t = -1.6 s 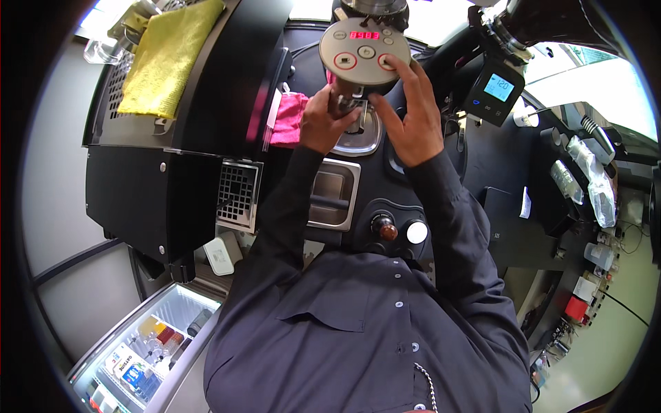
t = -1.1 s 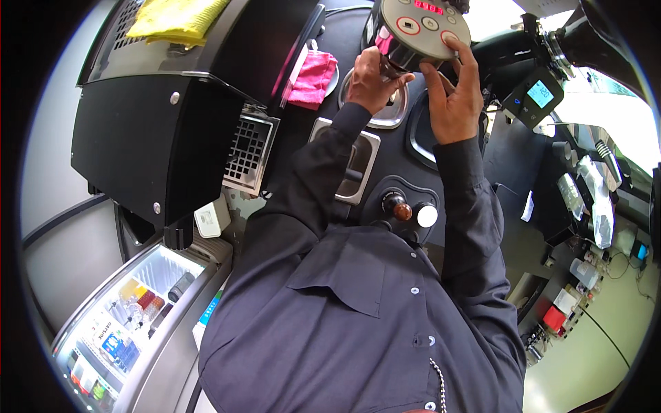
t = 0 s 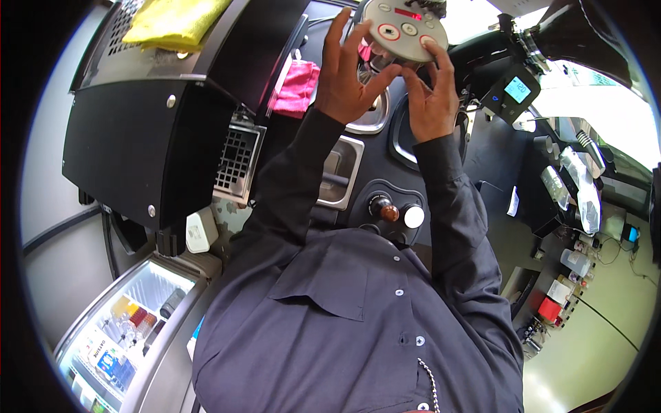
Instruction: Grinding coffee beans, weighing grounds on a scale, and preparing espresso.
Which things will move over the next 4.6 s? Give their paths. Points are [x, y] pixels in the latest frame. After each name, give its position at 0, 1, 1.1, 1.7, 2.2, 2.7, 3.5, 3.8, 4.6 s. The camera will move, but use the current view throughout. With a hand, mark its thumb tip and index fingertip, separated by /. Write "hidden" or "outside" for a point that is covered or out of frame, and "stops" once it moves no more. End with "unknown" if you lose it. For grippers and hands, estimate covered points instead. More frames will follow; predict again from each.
stainless steel dosing cup: [370, 72] [370, 72] [370, 72] [368, 82] [416, 172] [503, 216] [517, 219] [517, 219] [454, 187]
left hand: [395, 74]/[360, 27] [398, 69]/[384, 26] [392, 74]/[356, 27] [378, 90]/[358, 70] [411, 209]/[404, 135] [473, 230]/[469, 190] [511, 242]/[496, 220] [512, 244]/[496, 221] [445, 203]/[444, 158]
right hand: [402, 72]/[428, 43] [402, 73]/[427, 42] [401, 73]/[428, 43] [412, 103]/[455, 81] [389, 190]/[420, 156] [479, 210]/[501, 209] [522, 223]/[515, 205] [508, 219]/[510, 201] [434, 204]/[452, 163]

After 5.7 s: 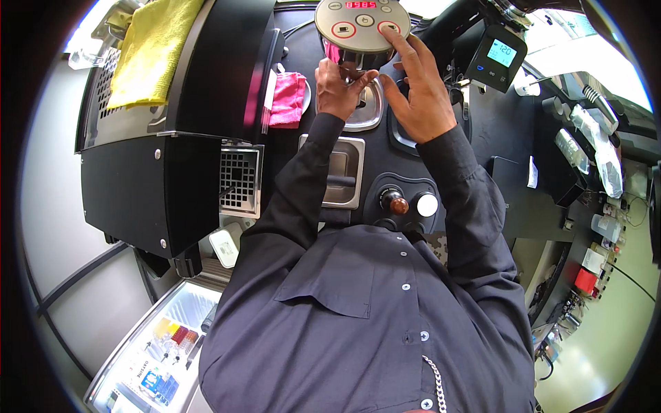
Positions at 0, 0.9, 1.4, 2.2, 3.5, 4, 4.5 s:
stainless steel dosing cup: [351, 72] [349, 74] [352, 74] [351, 72] hidden [333, 107] [428, 152]
left hand: [376, 78]/[348, 67] [373, 76]/[349, 69] [374, 76]/[340, 64] [374, 75]/[340, 63] [410, 97]/[395, 74] [342, 129]/[326, 99] [385, 188]/[405, 124]
right hand: [385, 80]/[387, 32] [385, 78]/[391, 31] [384, 79]/[391, 28] [383, 78]/[388, 27] [340, 80]/[367, 26] [323, 129]/[346, 89] [416, 169]/[443, 140]

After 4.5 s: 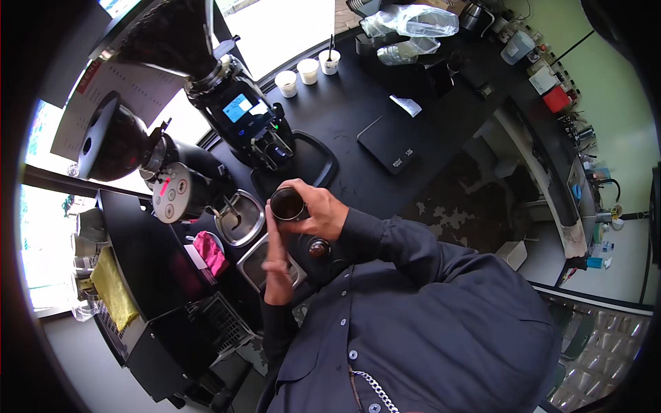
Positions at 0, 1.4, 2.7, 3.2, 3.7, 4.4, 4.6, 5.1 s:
stainless steel dosing cup: [287, 204] [417, 109] [352, 168] [274, 240] [255, 251] [221, 207] [219, 207] [223, 225]
left hand: [252, 266]/[255, 208] [427, 195]/[406, 191] [343, 226]/[343, 207] [279, 262]/[267, 247] [280, 256]/[249, 239] [232, 199]/[216, 204] [231, 192]/[216, 198] [242, 224]/[217, 230]
right hand: [283, 227]/[280, 191] [435, 65]/[408, 53] [355, 186]/[337, 158] [299, 253]/[272, 225] [273, 262]/[249, 231] [219, 205]/[199, 172] [215, 202]/[189, 171] [244, 218]/[220, 190]

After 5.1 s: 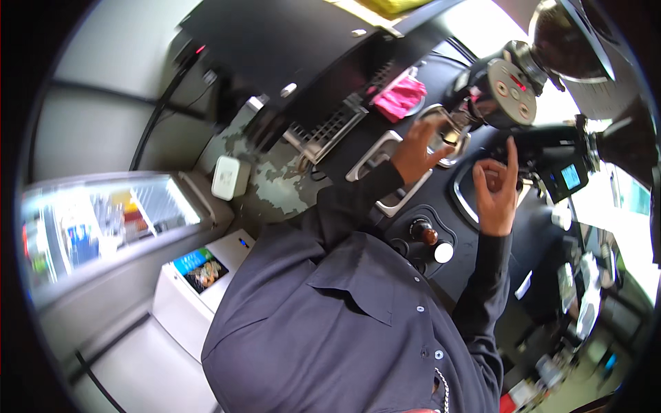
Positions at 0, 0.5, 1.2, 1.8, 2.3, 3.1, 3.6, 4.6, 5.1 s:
portafilter with black handle: hidden [312, 138] [312, 138] [312, 138] [312, 138] [314, 86] [323, 105] [370, 198] [366, 208]
left hand: [451, 150]/[442, 119] [370, 247]/[367, 266] [237, 229]/[254, 225] [203, 193]/[222, 192] [209, 121]/[232, 127] [184, 103]/[202, 117] [194, 108]/[212, 124] [282, 218]/[287, 223] [361, 228]/[384, 204]
right hand: [478, 169]/[505, 144] [416, 238]/[401, 238] [287, 127]/[291, 99] [290, 82]/[292, 61] [267, 127]/[274, 107] [284, 81]/[266, 68] [291, 108]/[274, 90] [370, 215]/[341, 214] [373, 231]/[342, 230]

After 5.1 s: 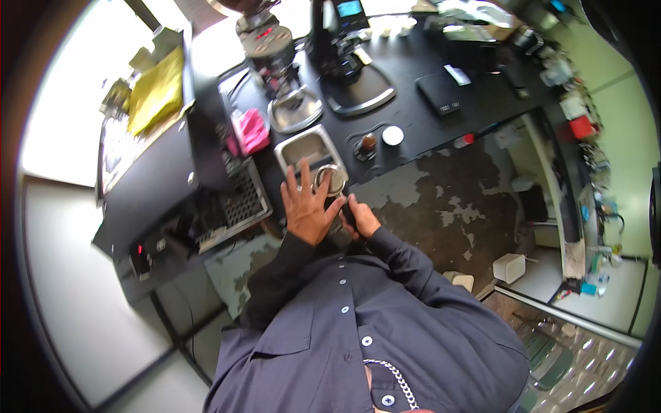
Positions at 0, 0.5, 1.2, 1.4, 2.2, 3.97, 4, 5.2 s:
stainless steel dosing cup: hidden [287, 85] [287, 85] [287, 85] [287, 85] [440, 82] [441, 81] [448, 73]
portafilter with black handle: [339, 196] [413, 116] [398, 57] [399, 57] [410, 46] stops
left hand: [341, 199]/[327, 172] [345, 180]/[339, 193] [378, 158]/[381, 174] [382, 151]/[381, 160] [308, 160]/[307, 121] [391, 106]/[382, 99] [398, 102]/[387, 96] [431, 100]/[414, 104]
right hand: [353, 193]/[345, 221] [406, 124]/[406, 131] [402, 60]/[404, 61] [402, 62]/[406, 62] [287, 73]/[290, 48] [431, 94]/[438, 79] [431, 92]/[438, 76] [428, 15]/[426, 13]

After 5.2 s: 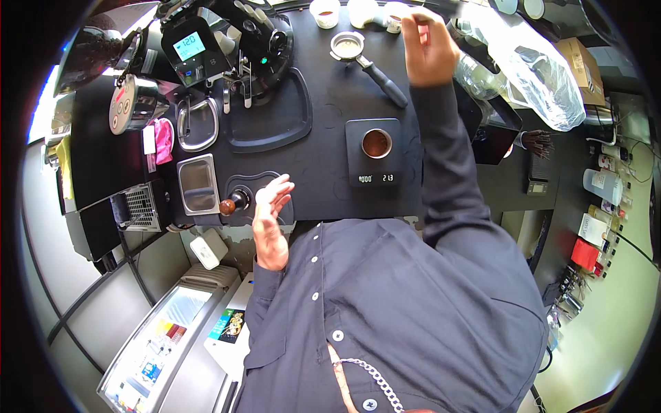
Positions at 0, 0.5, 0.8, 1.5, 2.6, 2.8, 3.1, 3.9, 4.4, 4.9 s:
black spoon: hidden [393, 134] [391, 137] [400, 136] [402, 69] [380, 19] outside [397, 79] [399, 138] [388, 138]
left hand: [264, 218]/[284, 184] [375, 166]/[360, 132] [375, 163]/[361, 131] [363, 176]/[344, 139] [344, 173]/[325, 141] stops
right hand: [403, 21]/[408, 15] [398, 137]/[398, 129] [399, 132]/[396, 130] [415, 128]/[407, 129] [428, 60]/[415, 63] [406, 11]/[395, 17] outside [423, 75]/[411, 71] [407, 134]/[407, 129] [387, 138]/[388, 131]

